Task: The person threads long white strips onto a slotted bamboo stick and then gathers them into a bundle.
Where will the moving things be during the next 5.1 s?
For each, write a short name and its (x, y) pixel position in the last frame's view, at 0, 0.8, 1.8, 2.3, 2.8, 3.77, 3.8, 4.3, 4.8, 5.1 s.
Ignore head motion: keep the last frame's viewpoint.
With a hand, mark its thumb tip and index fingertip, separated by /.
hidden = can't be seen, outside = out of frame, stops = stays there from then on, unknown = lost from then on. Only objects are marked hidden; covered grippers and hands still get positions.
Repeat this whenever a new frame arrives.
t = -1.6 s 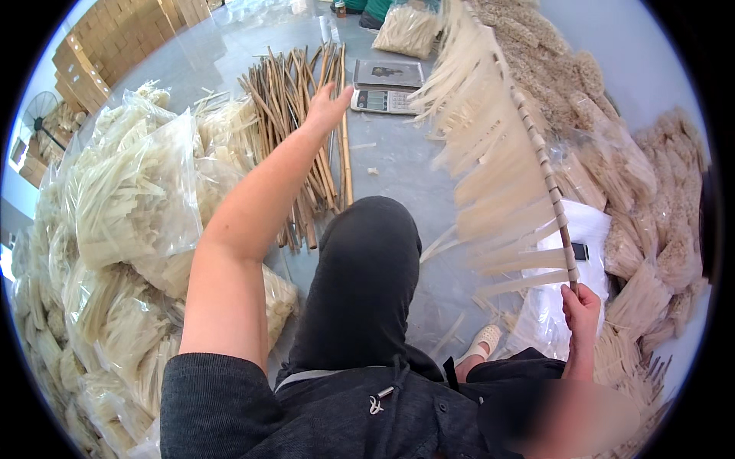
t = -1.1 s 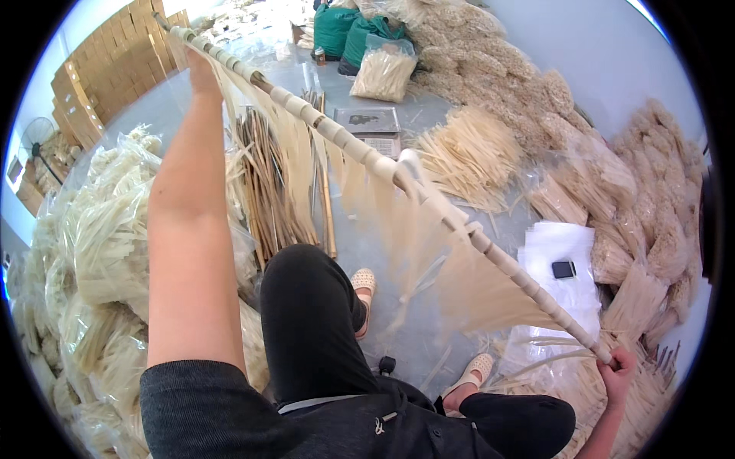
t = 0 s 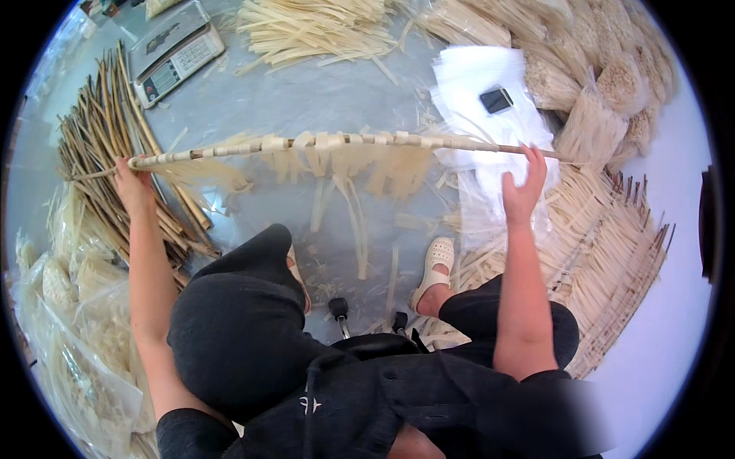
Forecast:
bamboo stick: (327, 140) (301, 152) (313, 169) (303, 162) (320, 156) (409, 167) (413, 167) (516, 206) (590, 236) (616, 147)
bunch of long white strips: (327, 158) (292, 145) (301, 157) (288, 145) (319, 181) (328, 163) (330, 165) (299, 203) (317, 217) (317, 217)
left hand: (119, 161)/(129, 157) (129, 176)/(149, 153) (210, 166)/(241, 163) (233, 157)/(266, 156) (266, 146)/(276, 167) (401, 171)/(397, 163) (402, 170)/(399, 163) (375, 183)/(365, 179) (383, 176)/(382, 160) (408, 73)/(391, 67)
right hand: (515, 165)/(531, 148) (521, 140)/(495, 124) (402, 165)/(398, 158) (412, 149)/(393, 138) (396, 154)/(380, 167) (438, 176)/(456, 187) (445, 177)/(465, 187) (520, 218)/(523, 194) (617, 253)/(618, 243) (654, 195)/(655, 177)

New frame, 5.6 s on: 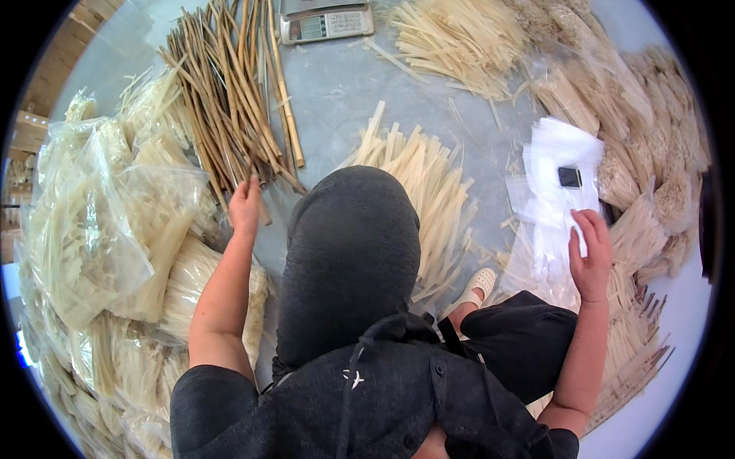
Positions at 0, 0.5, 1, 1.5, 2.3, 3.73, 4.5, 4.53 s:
bunch of long white strips: (423, 189) (423, 189) (403, 186) (409, 107) (434, 81) hidden hidden hidden
bamboo stick: hidden hidden hidden hidden hidden (563, 342) (590, 339) (590, 340)
bunch of long white strips: hidden hidden hidden hidden hidden (543, 321) (571, 327) (574, 328)
left hand: (255, 179)/(258, 187) (235, 151)/(214, 147) (384, 164)/(369, 159) (392, 85)/(406, 95) (392, 170)/(393, 169) (460, 236)/(461, 229) (515, 258)/(517, 251) (516, 258)/(519, 251)
right hand: (578, 233)/(577, 215) (518, 222)/(517, 220) (418, 197)/(441, 210) (398, 89)/(406, 86) (536, 261)/(534, 255) (505, 365)/(504, 367) (499, 397)/(496, 401) (499, 400)/(497, 403)

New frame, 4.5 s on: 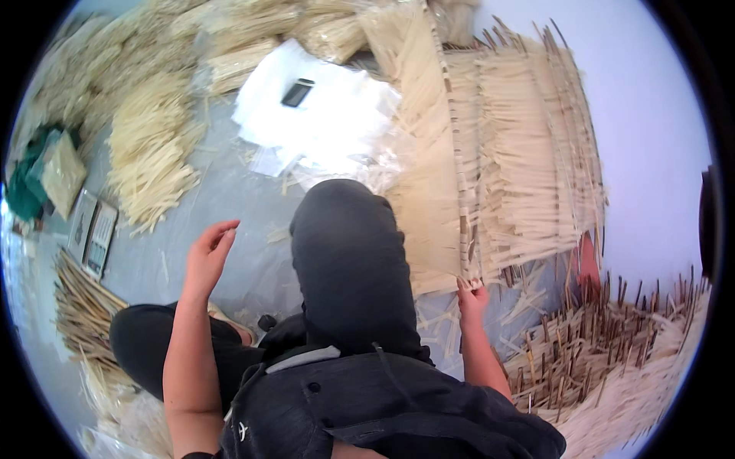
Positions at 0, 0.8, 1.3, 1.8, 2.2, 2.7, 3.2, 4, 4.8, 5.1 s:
bamboo stick: (452, 138) (256, 124) (204, 211) (198, 204) (214, 230) (192, 216) (186, 211) (198, 212) (196, 221) (232, 220)
bunch of long white strips: (425, 155) (241, 155) (209, 230) (202, 219) (209, 241) (194, 229) (192, 221) (202, 224) (206, 227) (234, 228)
left hand: (231, 236)/(235, 226) (120, 159)/(105, 127) (163, 236)/(157, 229) (175, 223)/(169, 217) (117, 286)/(117, 284) (105, 277)/(113, 274) (100, 268)/(111, 257) (113, 272)/(124, 260) (124, 264)/(140, 244) (170, 249)/(188, 235)
right hand: (460, 276)/(463, 279) (389, 182)/(395, 180) (327, 172)/(329, 165) (318, 132)/(294, 145) (333, 132)/(323, 147) (351, 131)/(341, 143) (346, 124)/(329, 133) (341, 134)/(329, 137) (295, 143)/(281, 149) (284, 167)/(273, 174)

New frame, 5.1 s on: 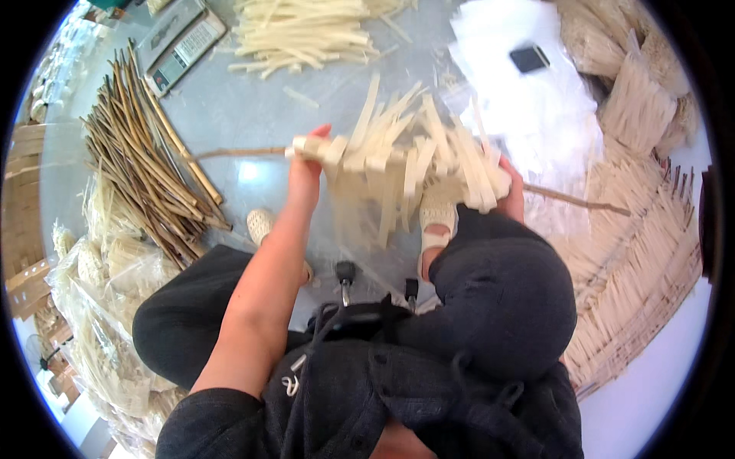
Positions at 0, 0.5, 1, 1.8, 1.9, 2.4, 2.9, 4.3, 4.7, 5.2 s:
bamboo stick: (408, 164) (356, 134) (401, 138) (483, 146) (524, 150) (519, 128) (596, 151) (517, 168) (531, 174) (536, 181)
bunch of long white strips: (396, 166) (348, 188) (367, 180) (322, 162) (316, 166) (308, 175) (335, 182) stops
left hand: (291, 136)/(326, 129) (235, 98)/(255, 124) (367, 133)/(356, 106) (400, 148)/(399, 135) (390, 150)/(388, 137) (374, 143)/(371, 130) (364, 144)/(360, 134) (284, 178)/(286, 172) (275, 168)/(269, 166) (295, 155)/(295, 144)
right hand: (509, 165)/(486, 151) (474, 156)/(441, 163) (473, 148)/(468, 142) (600, 169)/(595, 167) (636, 178)/(631, 174) (534, 120)/(526, 113) unknown

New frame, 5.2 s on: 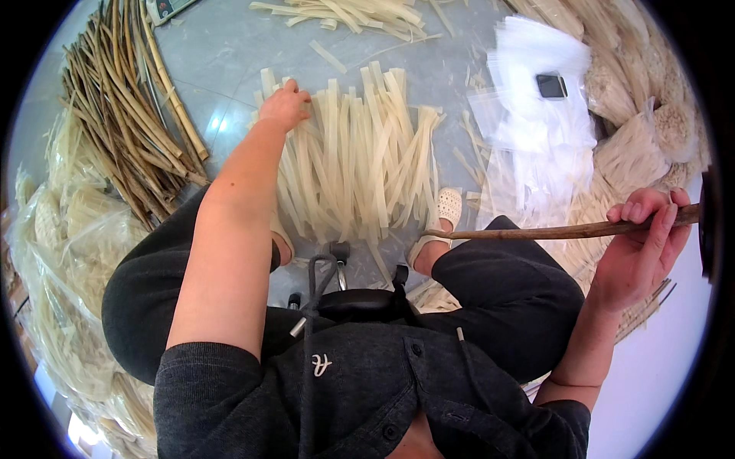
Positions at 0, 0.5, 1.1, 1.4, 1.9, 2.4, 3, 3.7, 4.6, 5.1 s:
bamboo stick: (597, 229) (593, 237) (597, 232) (593, 227) (597, 244) outside hidden hidden hidden hidden
bunch of long white strips: (350, 155) (350, 155) (350, 155) (350, 155) (350, 155) (350, 155) (350, 155) (306, 143) outside hidden
left hand: (304, 115)/(306, 103) (309, 111)/(304, 110) (309, 111)/(312, 107) (306, 96)/(307, 91) (416, 125)/(410, 135) (125, 120)/(132, 113) (126, 202)/(136, 207) (285, 149)/(286, 142) outside/(352, 7) (311, 163)/(312, 156)
right hand: (669, 215)/(669, 181) (668, 213)/(668, 175) (672, 214)/(672, 181) (669, 208)/(667, 174) (701, 232)/(703, 203) unknown

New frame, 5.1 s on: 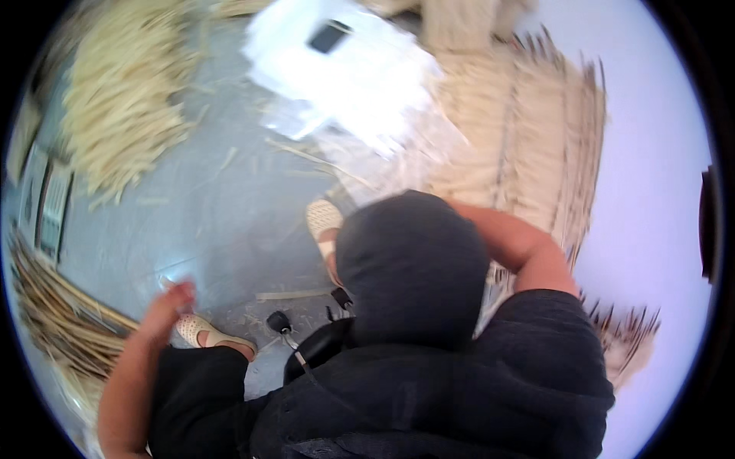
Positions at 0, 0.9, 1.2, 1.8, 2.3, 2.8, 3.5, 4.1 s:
dark bamboo stick: hidden (503, 170) (525, 162) (511, 132) (373, 78) (219, 189) (243, 173) (217, 188)
bunch of long white strips: hidden (464, 175) (487, 167) (488, 151) (316, 159) (217, 218) (234, 200) (228, 203)
left hand: (190, 294)/(194, 285) (211, 278)/(207, 266) (246, 264)/(241, 251) (261, 160)/(258, 132) unknown
right hand: (381, 227)/(376, 231) (476, 228)/(475, 230) (494, 224)/(493, 232) (502, 274)/(507, 284) (512, 200)/(517, 203) (424, 148)/(422, 147) (367, 102)/(347, 115) (382, 103)/(364, 115)

